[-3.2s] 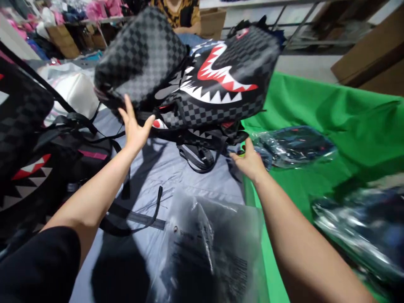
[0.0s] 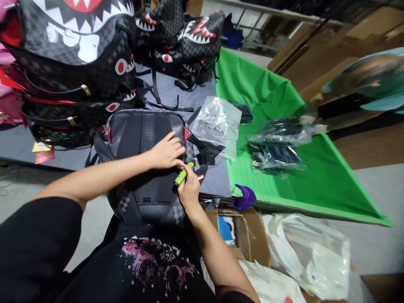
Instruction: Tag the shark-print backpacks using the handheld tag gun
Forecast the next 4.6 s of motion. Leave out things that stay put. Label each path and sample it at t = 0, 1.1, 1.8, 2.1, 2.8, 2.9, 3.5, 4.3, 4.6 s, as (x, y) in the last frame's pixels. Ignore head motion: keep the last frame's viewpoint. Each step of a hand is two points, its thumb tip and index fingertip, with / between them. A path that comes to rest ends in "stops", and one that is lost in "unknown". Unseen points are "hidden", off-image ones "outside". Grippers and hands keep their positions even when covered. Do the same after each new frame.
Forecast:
black checkered shark-print backpack: (148, 167) (143, 152) (142, 152) (142, 151) (143, 149) (143, 149) (145, 153) (154, 186) (155, 185)
lime green pen-shaped tool: (184, 174) (195, 154) (193, 152) (192, 152) (193, 151) (193, 152) (191, 154) (177, 173) (172, 172)
left hand: (185, 166)/(182, 154) (174, 155)/(171, 155) (173, 154)/(172, 154) (172, 154)/(174, 153) (172, 153)/(173, 153) (173, 153)/(172, 153) (172, 154)/(170, 149) (164, 166)/(160, 161) (159, 151)/(175, 123)
right hand: (184, 178)/(181, 167) (185, 149)/(185, 153) (183, 147)/(183, 153) (183, 148)/(183, 154) (184, 147)/(183, 154) (184, 147)/(183, 154) (183, 149)/(184, 154) (170, 170)/(165, 162) (165, 172)/(161, 164)

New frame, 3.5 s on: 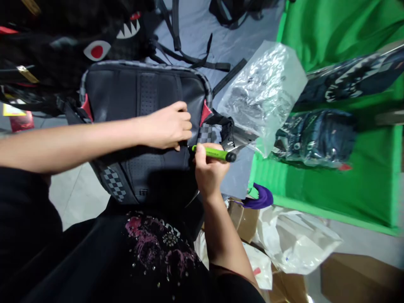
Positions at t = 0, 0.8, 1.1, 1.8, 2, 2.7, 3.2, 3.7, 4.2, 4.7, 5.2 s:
black checkered shark-print backpack: (146, 135) (147, 199) (148, 193) (156, 175) (156, 173) (153, 172) (151, 172) (148, 167) (147, 168) (146, 166) (151, 166)
lime green pen-shaped tool: (213, 153) (187, 190) (180, 189) (188, 169) (185, 163) (177, 156) (178, 157) (174, 157) stops
left hand: (183, 146)/(182, 137) (168, 175)/(164, 164) (164, 145)/(200, 102) (169, 142)/(201, 108) (161, 138)/(194, 99) (163, 135)/(187, 92) (168, 136)/(186, 95) (172, 136)/(188, 95) (171, 135)/(186, 96) (173, 137)/(188, 96) (176, 136)/(188, 97)
right hand: (202, 144)/(201, 150) (177, 182)/(171, 171) (170, 185)/(163, 176) (173, 168)/(172, 156) (176, 163)/(172, 153) (173, 159)/(163, 151) (175, 158)/(162, 152) (166, 151)/(166, 147) (166, 152)/(165, 147) (168, 157)/(160, 148) (174, 160)/(159, 151)

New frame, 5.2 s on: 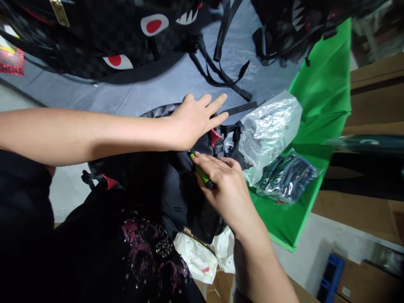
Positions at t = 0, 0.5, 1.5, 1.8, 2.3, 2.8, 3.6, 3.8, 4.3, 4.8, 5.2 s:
black checkered shark-print backpack: (165, 170) (167, 170) (167, 190) (162, 187) (152, 185) (144, 180) (142, 174) (141, 173) stops
lime green pen-shaped tool: (201, 170) (206, 172) (177, 170) (174, 167) (161, 155) (155, 150) (158, 153) (161, 153) (155, 147) (155, 146) (151, 145)
left hand: (203, 149)/(231, 116) (204, 149)/(229, 116) (149, 135)/(190, 95) (146, 133)/(187, 94) (136, 126)/(183, 91) (137, 124)/(180, 93) (142, 126)/(183, 90) (142, 126)/(184, 89) (145, 124)/(183, 88) (142, 125)/(180, 91) (143, 124)/(180, 91)
right hand: (201, 175)/(187, 161) (199, 170)/(189, 159) (172, 171)/(164, 157) (167, 169)/(159, 153) (153, 156)/(152, 141) (147, 151)/(146, 139) (150, 153)/(144, 140) (148, 154)/(152, 142) (162, 154)/(141, 143) (164, 153)/(141, 142) (159, 151)/(139, 141)

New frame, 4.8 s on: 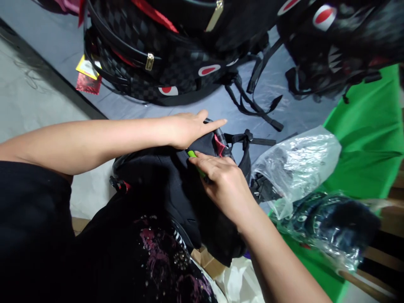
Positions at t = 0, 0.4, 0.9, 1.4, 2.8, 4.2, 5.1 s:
lime green pen-shaped tool: (198, 164) (195, 163) (197, 164) (200, 165) (197, 165) (197, 167) (219, 172)
left hand: (186, 144)/(226, 120) (187, 144)/(225, 121) (187, 144)/(224, 121) (187, 141)/(225, 121) (186, 142)/(224, 122) (186, 138)/(224, 122) (191, 133)/(223, 117)
right hand: (205, 172)/(185, 159) (201, 170)/(185, 158) (203, 170)/(186, 158) (197, 166)/(187, 156) (192, 166)/(191, 157) (193, 166)/(190, 155) (219, 169)/(217, 164)

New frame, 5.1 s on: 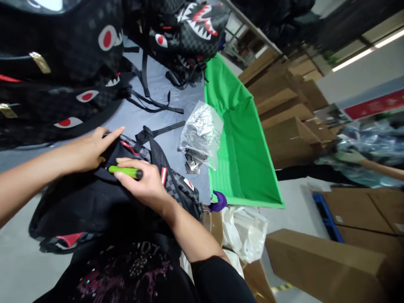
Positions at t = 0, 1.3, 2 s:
black checkered shark-print backpack: (117, 195) (126, 204) (123, 205)
lime green pen-shaped tool: (125, 172) (219, 164) (137, 167)
black card tag with pink charm: hidden (196, 161) (121, 169)
left hand: (102, 151)/(121, 127) (127, 154)/(131, 128) (86, 179)/(71, 155)
right hand: (121, 171)/(121, 167) (202, 158)/(200, 161) (133, 169)/(126, 168)

